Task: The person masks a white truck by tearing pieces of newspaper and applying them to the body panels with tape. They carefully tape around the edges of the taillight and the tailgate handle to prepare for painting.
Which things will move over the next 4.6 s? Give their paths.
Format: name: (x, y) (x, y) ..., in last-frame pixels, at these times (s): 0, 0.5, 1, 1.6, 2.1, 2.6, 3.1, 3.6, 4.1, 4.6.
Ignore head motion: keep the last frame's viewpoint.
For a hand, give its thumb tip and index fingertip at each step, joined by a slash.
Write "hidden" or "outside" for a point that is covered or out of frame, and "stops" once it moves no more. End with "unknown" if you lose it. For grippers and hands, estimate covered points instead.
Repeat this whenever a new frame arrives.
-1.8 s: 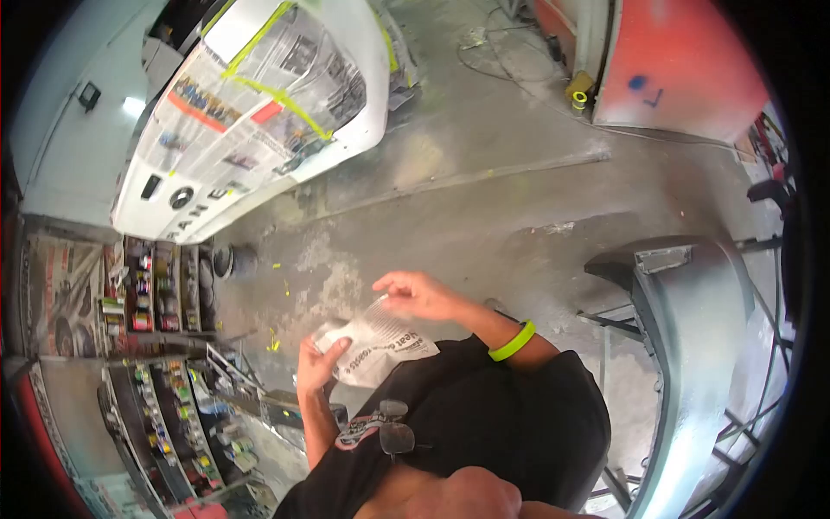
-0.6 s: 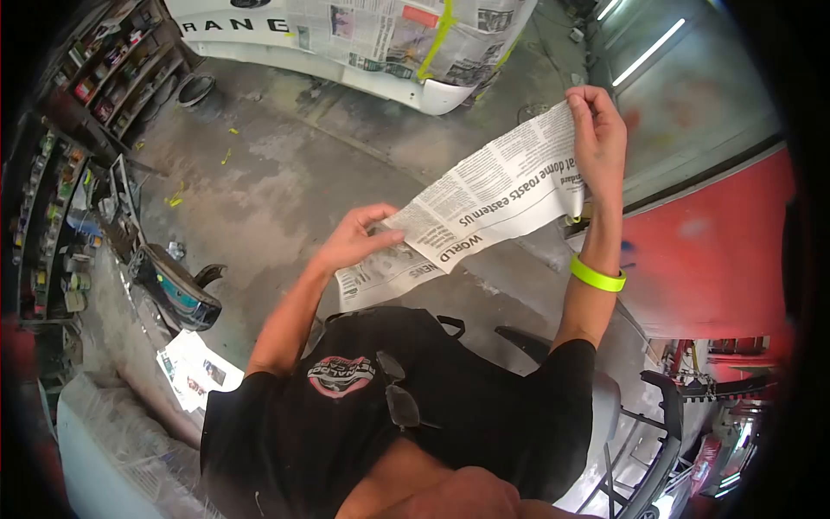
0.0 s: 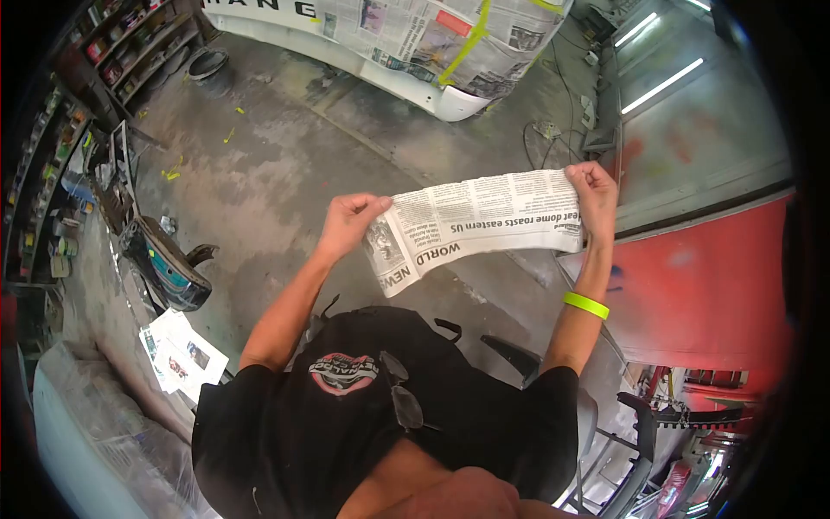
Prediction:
long newspaper strip: (482, 221) (441, 210) (349, 199) (274, 207) (294, 164) (335, 123) (253, 77) (254, 50) outside outside
neon green masking tape roll: (586, 305) (541, 272) (436, 258) (322, 258) (361, 157) (291, 116) (220, 75) (215, 39) (248, 1) outside
small newspaper scrap: hidden (312, 270) (188, 368) (162, 345) hidden hidden hidden hidden hidden hidden
left hand: (387, 200)/(390, 213) (302, 279)/(301, 282) (204, 385)/(198, 382) (173, 284)/(165, 287) (285, 142)/(287, 145) (286, 127)/(294, 130) (230, 83)/(238, 85) (235, 49)/(244, 49) outside outside
right hand: (569, 168)/(568, 171) (496, 146)/(498, 153) (370, 128)/(381, 131) (256, 164)/(265, 160) (275, 77)/(280, 72) (192, 92)/(192, 102) (190, 83)/(183, 87) (195, 39)/(190, 46) (238, 9)/(237, 10) outside

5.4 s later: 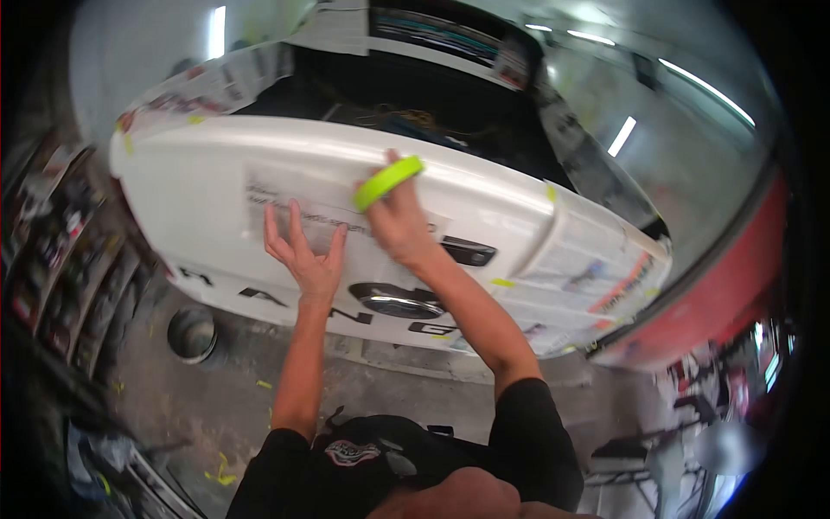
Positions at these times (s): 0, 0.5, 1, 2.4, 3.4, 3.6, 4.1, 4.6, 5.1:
long newspaper strip: (340, 210) (300, 212) (346, 219) (341, 233) stops
neon green masking tape roll: (389, 183) (356, 177) (382, 148) (346, 157) (324, 195) (317, 195) (325, 201) (340, 163) (332, 173)
left hand: (338, 227)/(295, 201) (352, 228)/(309, 190) (325, 205)/(292, 173) (348, 214)/(326, 168) (304, 164)/(290, 143) (311, 177)/(307, 163) (317, 220)/(306, 199) (306, 177)/(296, 150) (287, 183)/(289, 171)
right hand: (367, 205)/(364, 188) (342, 224)/(338, 198) (350, 190)/(351, 150) (359, 186)/(348, 168) (349, 207)/(349, 182) (343, 206)/(345, 184) (341, 206)/(344, 163) (347, 208)/(342, 189) (347, 215)/(345, 199)

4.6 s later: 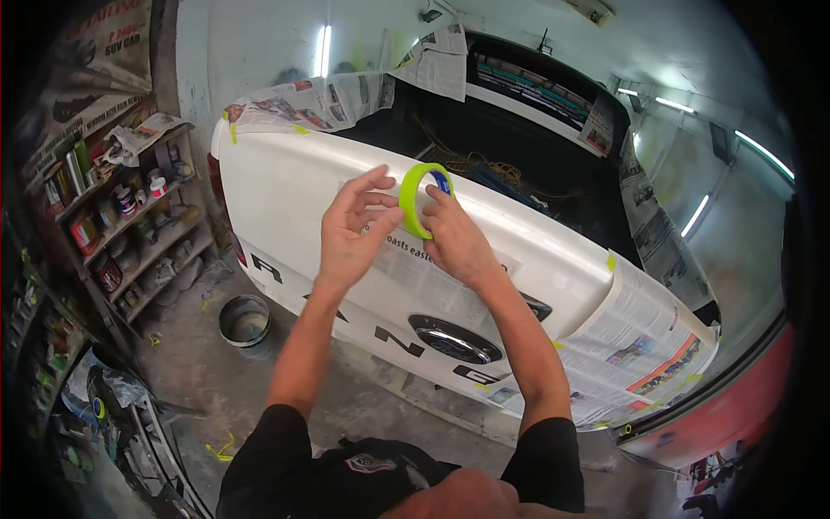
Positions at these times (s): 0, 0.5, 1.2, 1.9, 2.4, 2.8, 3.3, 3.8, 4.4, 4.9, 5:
long newspaper strip: (411, 263) (411, 263) (411, 263) (411, 263) (411, 263) (411, 263) (411, 263) (411, 263) (395, 244) (337, 291) (351, 337)
neon green masking tape roll: (427, 200) (418, 207) (418, 216) (441, 220) (441, 218) (482, 248) (568, 278) (563, 280) (552, 296) outside hidden
left hand: (396, 205)/(392, 180) (379, 206)/(381, 197) (375, 215)/(373, 208) (340, 184)/(337, 180) (378, 215)/(335, 173) (423, 249)/(356, 178) unknown
right hand: (425, 242)/(424, 223) (424, 247)/(425, 233) (418, 253)/(424, 242) (418, 239)/(439, 251) (420, 237)/(440, 249) (471, 284)/(453, 258) (550, 305)/(530, 266) (536, 299)/(531, 263) (519, 322)/(535, 330) unknown

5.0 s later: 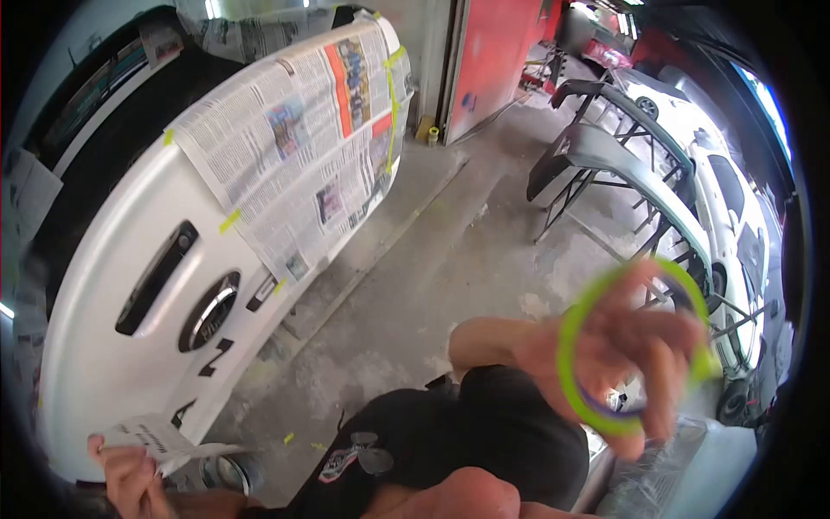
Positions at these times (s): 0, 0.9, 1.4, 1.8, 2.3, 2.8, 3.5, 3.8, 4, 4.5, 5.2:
long newspaper strip: (156, 441) (522, 261) (519, 205) (507, 167) (492, 128) (472, 36) outside (340, 1) (344, 6) (343, 4) (343, 12)
neon green masking tape roll: (633, 345) (547, 286) (516, 196) (527, 147) (532, 109) (498, 107) (447, 23) (406, 26) (402, 29) (397, 27) (391, 29)
left hand: (149, 465)/(144, 464) (523, 256)/(521, 217) (515, 196)/(506, 166) (495, 155)/(483, 128) (494, 124)/(471, 108) (456, 22)/(451, 19) outside (393, 8)/(385, 9) (402, 9)/(396, 10) (409, 14)/(400, 13) (413, 19)/(407, 16)
right hand: (649, 412)/(680, 347) (554, 293)/(543, 301) (493, 203)/(467, 204) (493, 150)/(483, 128) (503, 114)/(490, 95) (464, 109)/(438, 105) outside outside/(356, 2) (359, 2)/(355, 6) (354, 0)/(351, 5) (346, 6)/(344, 9)

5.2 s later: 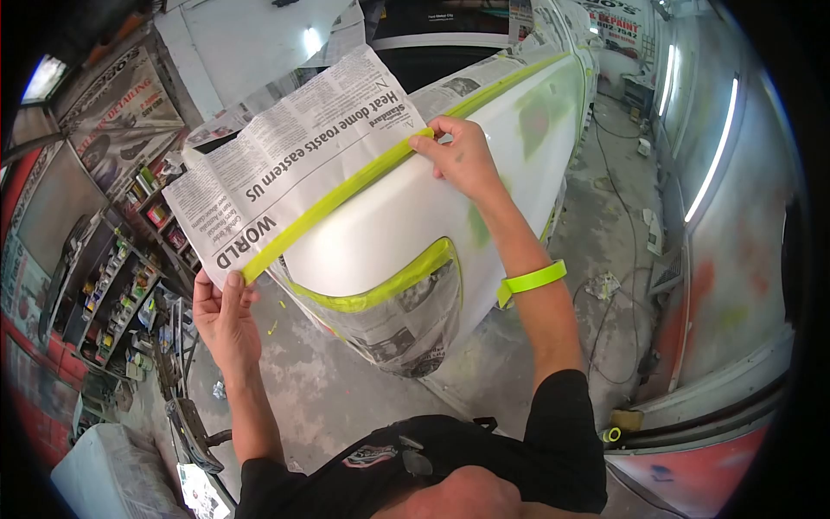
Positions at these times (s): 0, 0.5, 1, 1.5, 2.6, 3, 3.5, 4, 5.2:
long newspaper strip: (298, 166) (302, 165) (278, 167) (259, 188) (256, 169) (253, 167) (269, 159) (295, 149) (328, 177)
neon green masking tape roll: (533, 279) (531, 307) (497, 325) (487, 329) (397, 352) (393, 347) (414, 345) (495, 333) (509, 254)
left hand: (229, 274)/(222, 260) (232, 261)/(226, 248) (238, 241)/(225, 222) (242, 281)/(216, 252) (250, 212)/(234, 196) (248, 215)/(231, 200) (248, 215)/(212, 204) (299, 249)/(254, 205) (300, 173)/(313, 176)
right hand: (412, 142)/(423, 146) (439, 146)/(434, 127) (362, 195)/(409, 144) (355, 198)/(410, 146) (297, 278)/(285, 221) (277, 272)/(285, 214) (286, 265)/(279, 215) (368, 210)/(380, 148) (329, 134)/(339, 139)

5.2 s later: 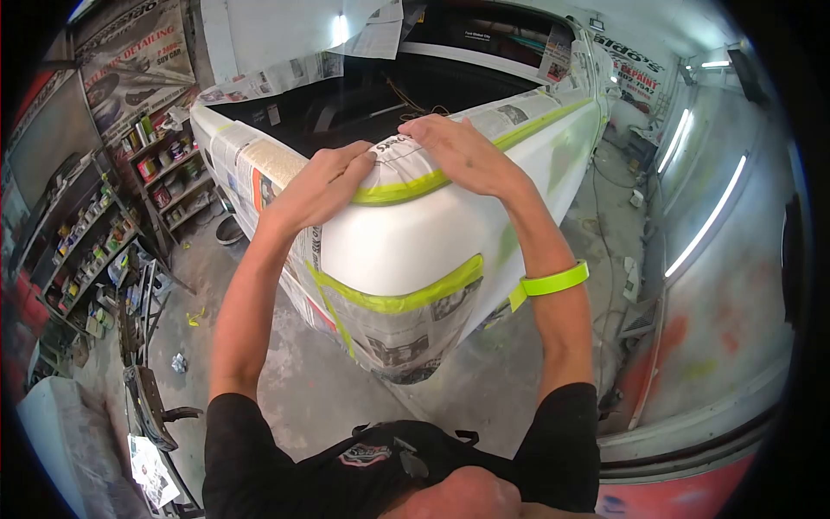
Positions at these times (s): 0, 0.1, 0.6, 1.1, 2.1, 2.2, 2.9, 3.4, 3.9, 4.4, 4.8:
long newspaper strip: (399, 169) (400, 167) (429, 150) stops
neon green masking tape roll: (554, 280) (554, 278) (566, 278) (473, 193) (506, 210) (512, 208) (574, 262) (570, 305) (563, 325) stops
left hand: (371, 156)/(374, 163) (369, 151)/(375, 159) (455, 282)/(454, 209) (433, 220)/(466, 177) (473, 247)/(486, 234) (478, 259)/(492, 249) (370, 93)/(373, 113) (386, 146)/(388, 155) (384, 158)/(384, 163) (392, 156)/(395, 156) (429, 127)/(420, 160)
right hand: (415, 125)/(408, 133) (420, 120)/(410, 132) outside (437, 121)/(375, 113) (506, 254)/(504, 239) (505, 260)/(502, 242) (577, 282)/(569, 272) (572, 319)/(565, 312) (566, 338)/(557, 335) (559, 339)/(552, 335) (565, 343)/(556, 340)

